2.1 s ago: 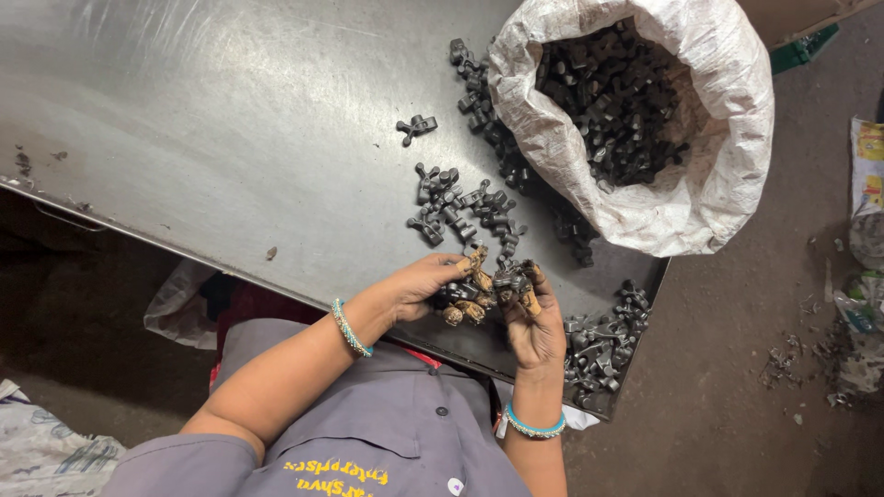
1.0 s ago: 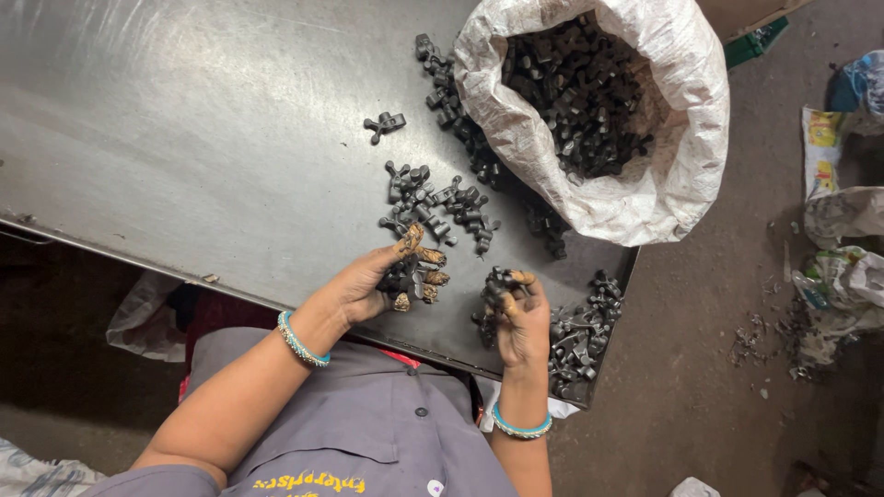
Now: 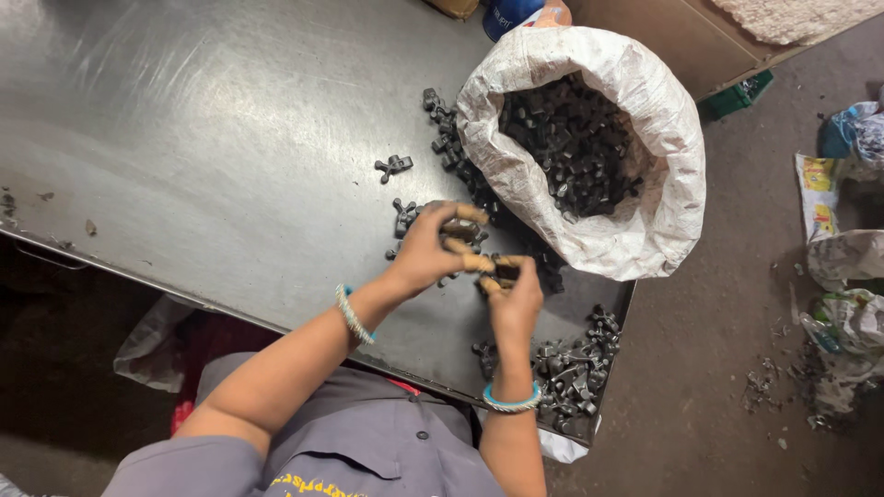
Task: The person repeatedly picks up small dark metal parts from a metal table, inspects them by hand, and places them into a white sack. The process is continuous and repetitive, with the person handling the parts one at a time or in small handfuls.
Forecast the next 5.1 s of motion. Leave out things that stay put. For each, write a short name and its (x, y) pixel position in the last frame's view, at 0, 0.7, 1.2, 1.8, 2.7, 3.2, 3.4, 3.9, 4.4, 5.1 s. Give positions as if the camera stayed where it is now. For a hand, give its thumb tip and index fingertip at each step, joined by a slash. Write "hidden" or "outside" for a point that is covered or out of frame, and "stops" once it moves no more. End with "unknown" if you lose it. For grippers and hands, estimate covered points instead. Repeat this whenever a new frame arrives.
handful of dark metal parts: (461, 232) (440, 308) (373, 256) (428, 299) (411, 301) (396, 282) (404, 288) (421, 289) (420, 302) (426, 306)
dark pronged metal part: hidden hidden hidden hidden hidden hidden hidden hidden (462, 266) (490, 298)
left hand: (486, 263)/(483, 220) (429, 276)/(450, 281) (390, 262)/(389, 234) (426, 264)/(443, 277) (423, 274)/(443, 273) (415, 270)/(424, 256) (423, 279)/(428, 253) (435, 280)/(446, 268) (422, 272)/(441, 282) (432, 272)/(453, 277)
right hand: (481, 277)/(505, 262) (477, 299)/(488, 282) (478, 279)/(504, 254) (476, 293)/(480, 266) (494, 292)/(491, 276) (459, 250)/(476, 225) (486, 283)/(507, 253) (523, 304)/(521, 287) (458, 273)/(466, 251) (507, 302)/(508, 282)

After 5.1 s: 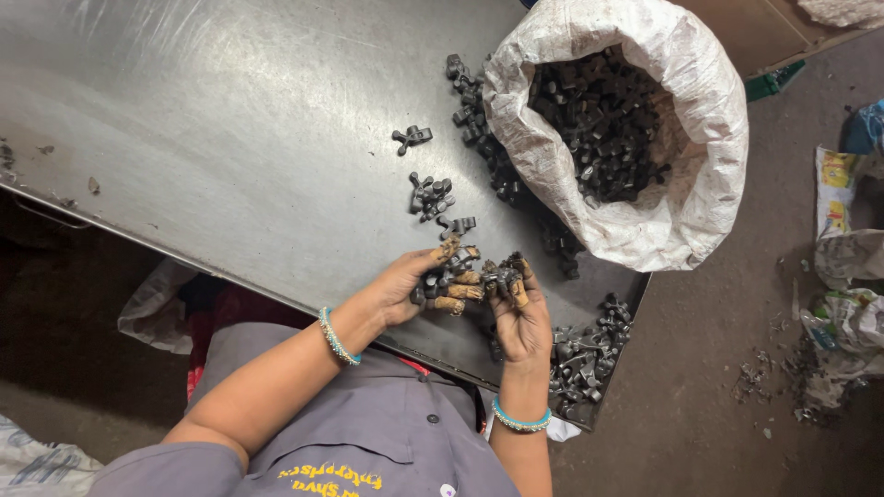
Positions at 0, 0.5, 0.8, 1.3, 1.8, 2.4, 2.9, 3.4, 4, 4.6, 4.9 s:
white woven sack: (616, 131) (616, 131) (616, 131) (616, 131) (616, 131) (616, 131) (632, 119) (644, 68) (646, 65) (653, 70) (661, 70)
handful of dark metal parts: (437, 283) (436, 279) (509, 205) hidden hidden hidden hidden hidden hidden hidden hidden
pile of dark metal parts: (486, 142) (486, 142) (486, 142) (486, 142) (486, 142) (486, 142) (541, 177) (524, 139) (479, 130) (485, 120) (449, 116)
dark pronged metal part: (501, 277) (500, 282) (562, 298) (713, 324) hidden hidden hidden hidden hidden hidden hidden
left hand: (445, 249)/(465, 255) (445, 247)/(466, 254) (511, 169)/(533, 178) (473, 124)/(479, 101) (394, 209)/(381, 119) (500, 231)/(494, 181) (590, 127)/(579, 119) (634, 70)/(619, 53) (636, 60)/(622, 47) (642, 54)/(628, 47) (645, 41)/(636, 47)
right hand: (519, 283)/(521, 263) (519, 289)/(523, 271) (578, 310)/(587, 296) (729, 323)/(749, 320) (615, 279)/(636, 266) (486, 230)/(545, 211) (530, 219)/(572, 207) (472, 196)/(505, 164) (500, 119)/(537, 108) (459, 53)/(508, 9) (405, 67)/(425, 38)

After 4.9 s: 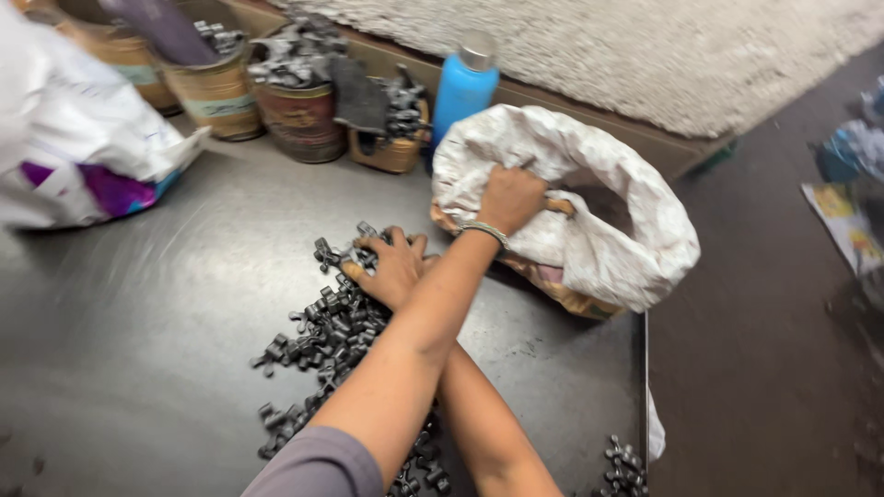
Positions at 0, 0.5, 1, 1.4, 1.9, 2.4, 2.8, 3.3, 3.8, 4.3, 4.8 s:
white woven sack: (564, 210) (537, 253) (527, 263) stops
handful of dark metal parts: hidden hidden hidden hidden hidden hidden (384, 462) (387, 483) (394, 469) (408, 485) (393, 485)
pile of dark metal parts: (338, 338) (346, 386) (351, 349) stops
dark pronged metal part: hidden hidden (487, 413) (487, 413) (487, 413) (487, 413) (487, 413) (487, 413) (487, 413) (489, 413) (494, 453)
left hand: (546, 186)/(541, 191) (520, 251)/(502, 246) (325, 486)/(330, 377) (339, 476)/(328, 383) (355, 428)/(345, 343) (344, 450)/(321, 402) (408, 467)/(410, 449) (388, 443)/(406, 458) (413, 475)/(412, 462) (409, 442)/(426, 450) (397, 455)/(413, 445)
right hand: (336, 266)/(353, 235) (363, 364)/(366, 324) outside/(450, 462) (434, 476)/(446, 445) outside/(462, 465) (484, 496)/(498, 468) (500, 487)/(495, 464) (465, 476)/(486, 449) (512, 471)/(517, 446) (486, 426)/(497, 400) (502, 469)/(517, 426)

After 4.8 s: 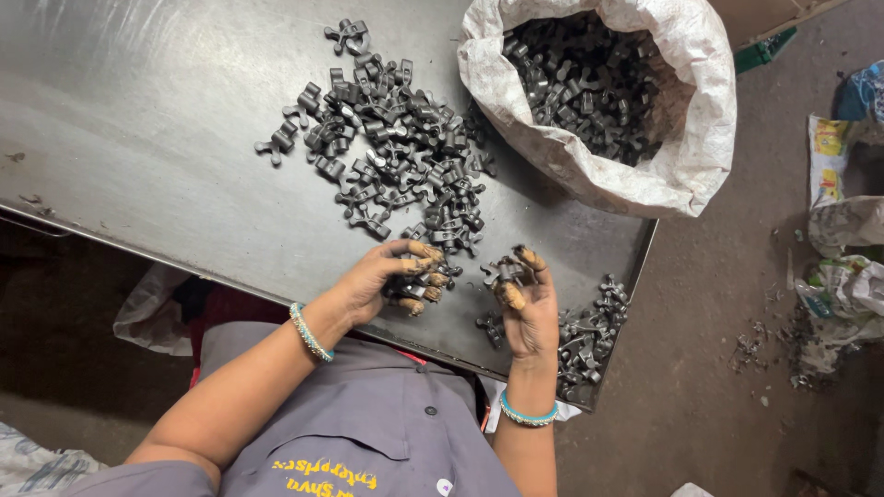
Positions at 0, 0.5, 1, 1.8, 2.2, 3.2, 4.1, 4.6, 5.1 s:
handful of dark metal parts: (413, 283) (419, 284) (390, 272) (417, 287) (419, 283) (423, 282) (415, 278) (527, 148) (556, 131)
left hand: (421, 259)/(434, 255) (424, 258)/(437, 260) (401, 245)/(413, 241) (425, 252)/(446, 258) (422, 253)/(438, 251) (420, 259)/(431, 250) (415, 243)/(434, 247) (514, 109)/(544, 119) (564, 76)/(603, 102)
right hand: (508, 288)/(527, 257) (511, 280)/(512, 259) (453, 252)/(453, 223) (496, 279)/(491, 263) (472, 221)/(489, 206) (483, 272)/(480, 252) (471, 256)/(484, 235) (475, 273)/(485, 245) (480, 257)/(496, 236)

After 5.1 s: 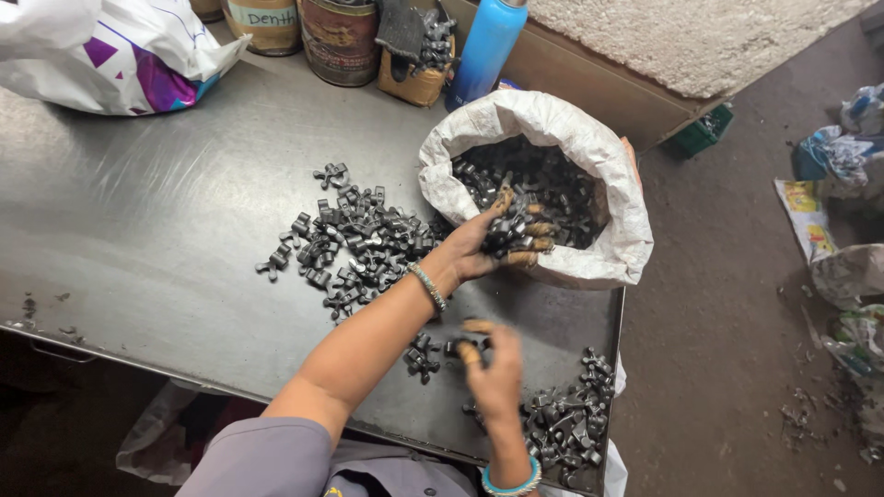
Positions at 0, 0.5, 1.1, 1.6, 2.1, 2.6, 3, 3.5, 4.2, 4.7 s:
handful of dark metal parts: (511, 231) (492, 299) hidden hidden hidden hidden hidden hidden hidden hidden
dark pronged metal part: hidden hidden (461, 354) (480, 361) (464, 377) (471, 386) (463, 385) (553, 381) hidden hidden
left hand: (509, 189)/(545, 205) (503, 259)/(524, 277) (551, 198)/(553, 174) (422, 363)/(423, 341) (434, 371)/(438, 370) (436, 371)/(443, 373) (439, 367)/(443, 367) (423, 378)/(418, 347) (390, 363)/(402, 308) (397, 366)/(411, 312)
right hand: (463, 346)/(474, 325) (498, 320)/(514, 299) (568, 367)/(578, 359) (467, 361)/(476, 347) (488, 387)/(486, 371) (490, 387)/(485, 374) (473, 399)/(491, 380) (536, 381)/(554, 373) (529, 377)/(548, 361) (431, 408)/(433, 389)

